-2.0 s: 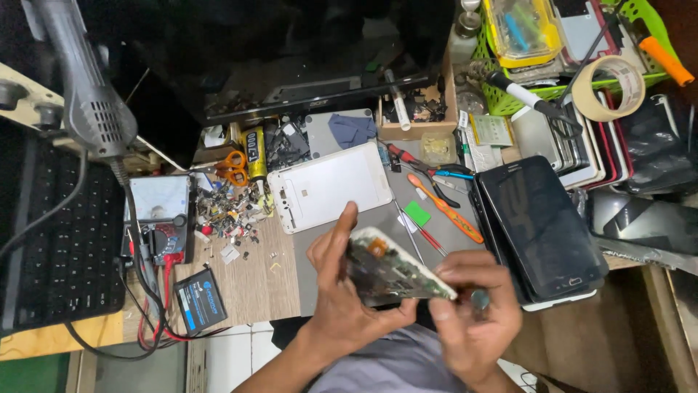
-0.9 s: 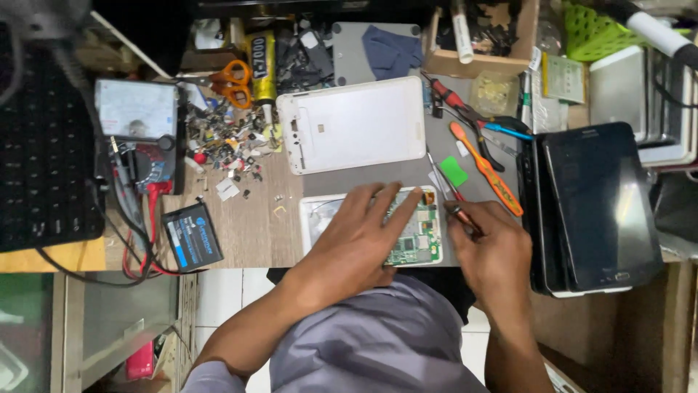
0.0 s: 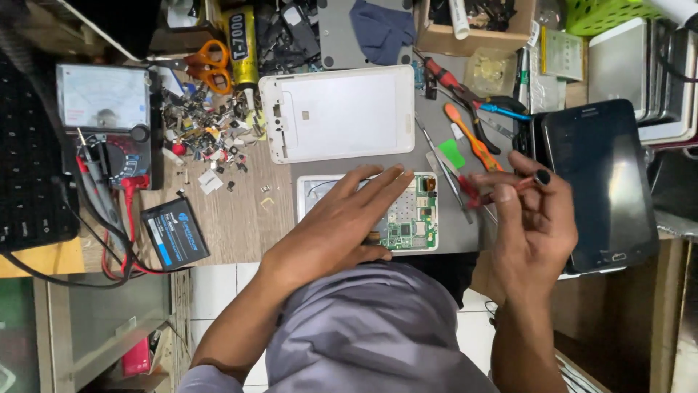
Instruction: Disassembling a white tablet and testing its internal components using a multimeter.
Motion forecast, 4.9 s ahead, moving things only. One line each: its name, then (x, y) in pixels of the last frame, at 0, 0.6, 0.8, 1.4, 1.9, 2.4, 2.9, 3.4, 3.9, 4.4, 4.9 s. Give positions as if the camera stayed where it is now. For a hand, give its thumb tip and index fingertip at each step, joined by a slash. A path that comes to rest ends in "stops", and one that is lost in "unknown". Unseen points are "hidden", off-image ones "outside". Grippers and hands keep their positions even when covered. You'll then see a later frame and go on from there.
red precision screwdriver with black cap: (504, 192) (470, 235) (468, 234) (468, 233) (456, 239) (462, 236) (463, 237) (465, 235) (471, 240) (467, 239) (468, 235)
left hand: (386, 257)/(409, 176) (398, 253)/(409, 183) (398, 252)/(409, 183) (398, 253)/(408, 183) (396, 252)/(408, 183) (399, 254)/(401, 169) (399, 252)/(404, 168) (404, 252)/(408, 169) (423, 252)/(422, 169) stops
right hand: (506, 186)/(510, 176) (462, 240)/(494, 220) (455, 236)/(487, 221) (450, 235)/(480, 219) (440, 243)/(455, 235) (448, 236)/(467, 225) (453, 244)/(477, 234) (471, 249)/(485, 228) (459, 254)/(468, 235) (452, 240)/(474, 228) (465, 245)/(482, 220)

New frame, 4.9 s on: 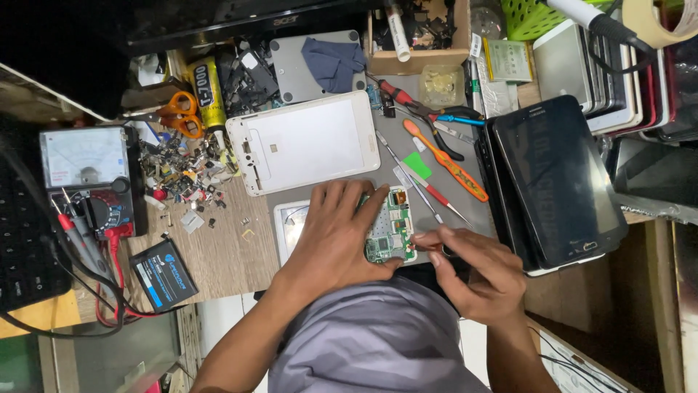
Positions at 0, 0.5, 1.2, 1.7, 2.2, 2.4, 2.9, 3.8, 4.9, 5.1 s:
red precision screwdriver with black cap: (432, 245) (432, 250) (432, 249) (434, 248) (437, 247) (435, 247) (434, 249) (439, 244) (477, 207) (464, 182)
right hand: (432, 254)/(441, 229) (421, 261)/(430, 239) (431, 255)/(429, 236) (424, 253)/(438, 241) (431, 252)/(443, 240) (440, 255)/(447, 236) (433, 259)/(441, 241) (435, 252)/(450, 231) (484, 209)/(528, 188) (475, 181)/(516, 164)

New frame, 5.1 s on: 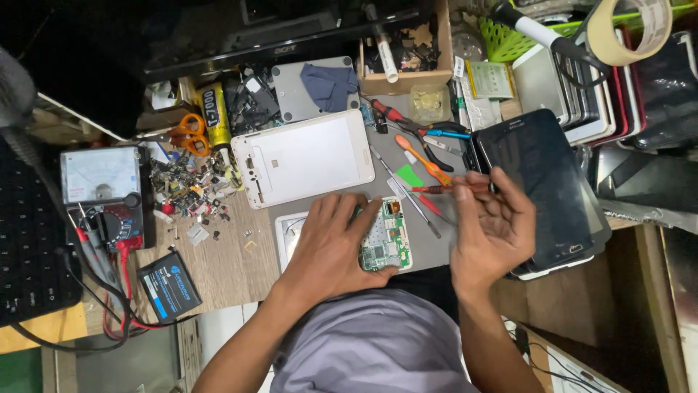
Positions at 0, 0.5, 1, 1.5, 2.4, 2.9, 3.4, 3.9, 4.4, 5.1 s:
green circuit board: (385, 238) (385, 238) (385, 238) (385, 238) (373, 241) (322, 235) (253, 213) (313, 197) (320, 213) (310, 214)
red precision screwdriver with black cap: (452, 189) (398, 162) (448, 217) (437, 253) (422, 213) (429, 218) (424, 224) (423, 230) (384, 214) (329, 182)
left hand: (392, 271)/(378, 204) (349, 197)/(337, 169) (355, 191)/(350, 159) (381, 278)/(372, 215) (384, 275)/(376, 202) (340, 274)/(320, 188) (225, 240)/(247, 156) (265, 181)/(318, 173) (271, 193)/(319, 195) (264, 197)/(314, 209)
right hand: (462, 188)/(497, 171) (408, 157)/(438, 134) (450, 189)/(459, 159) (412, 257)/(417, 225) (400, 207)/(396, 198) (405, 214)/(400, 201) (395, 219)/(392, 204) (394, 225)/(393, 214) (353, 211)/(353, 180) (294, 183)/(291, 171)

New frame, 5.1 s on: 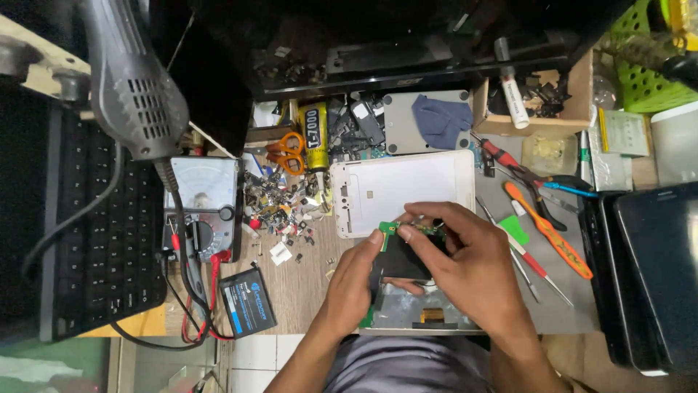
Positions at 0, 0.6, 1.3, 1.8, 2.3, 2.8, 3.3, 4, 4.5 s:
red precision screwdriver with black cap: (449, 235) (434, 237) (443, 229) (497, 235) (496, 229) stops
left hand: (374, 238)/(419, 255) (372, 227)/(408, 247) (374, 240)/(406, 246) (374, 240)/(414, 222) (364, 235)/(409, 220) (363, 234)/(408, 220) (368, 242)/(409, 217) (364, 242)/(406, 226) (365, 244)/(406, 223)
right hand: (409, 229)/(407, 215) (406, 231)/(392, 218) (420, 240)/(410, 208) (504, 245)/(495, 212) (506, 236)/(497, 213) (508, 239)/(497, 220) (502, 236)/(497, 218) stops

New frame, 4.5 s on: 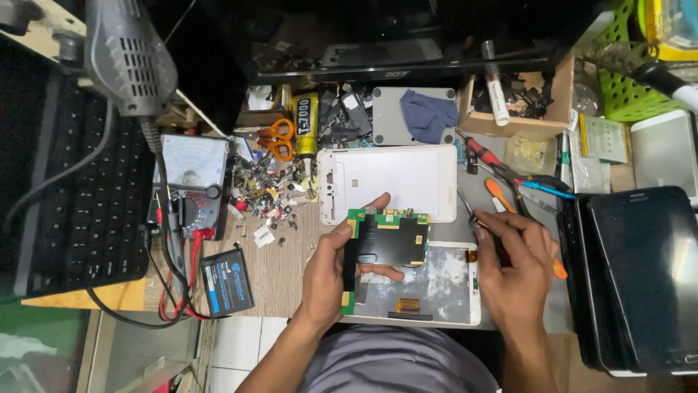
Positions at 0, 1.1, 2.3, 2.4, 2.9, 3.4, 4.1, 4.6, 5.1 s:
green circuit board: (387, 239) (389, 232) (392, 235) (391, 234) (375, 222) (378, 223) (393, 257) stops
red precision screwdriver with black cap: (477, 224) (471, 221) (474, 222) (473, 220) (473, 221) (473, 223) (518, 234) (479, 226) (463, 252)
left hand: (347, 224)/(390, 210) (344, 220)/(387, 196) (348, 226)/(395, 212) (347, 223)/(395, 223) (330, 213)/(376, 219) (331, 223)/(337, 199) (378, 257)/(359, 217) (347, 283)/(337, 256) (365, 316)/(361, 303)
right hand: (482, 232)/(481, 214) (479, 228)/(477, 210) (480, 228)/(478, 211) (479, 228)/(477, 210) (480, 230)/(479, 212) (480, 230)/(480, 214) (483, 232)/(481, 214) (501, 232)/(499, 228) (418, 282)/(415, 259)

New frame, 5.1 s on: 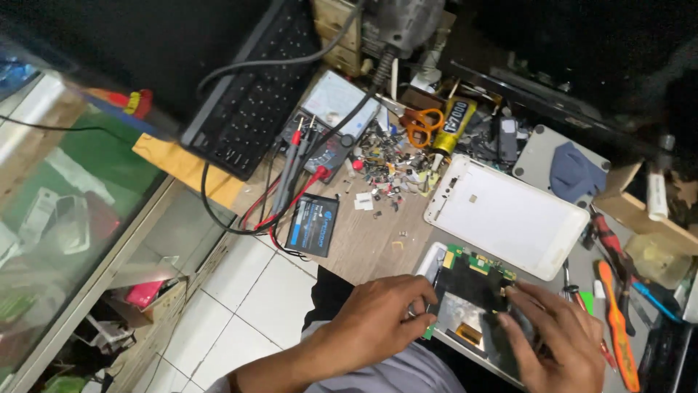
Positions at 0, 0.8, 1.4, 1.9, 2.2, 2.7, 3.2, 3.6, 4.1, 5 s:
grey multimeter probe with red tip: (289, 162) (289, 162) (281, 162) (293, 160) (291, 168) (344, 325) (403, 313) (445, 379) outside (390, 324)
grey multimeter probe with black tip: (299, 167) (299, 167) (289, 168) (303, 165) (299, 172) (371, 323) outside outside outside (618, 391)
left hand: (433, 319)/(433, 306) (273, 194)/(276, 186) (307, 189)/(264, 184) (313, 195)/(300, 161) (301, 187)/(281, 178) (361, 355)/(347, 326) (379, 310)/(411, 306) (463, 388)/(466, 392) outside (443, 305)/(440, 295)
right hand: (501, 315)/(510, 293) (535, 309)/(532, 300) (528, 310)/(524, 299) (504, 315)/(507, 307) (518, 319)/(523, 311) (456, 381)/(432, 359) outside outside outside (595, 348)/(605, 330)

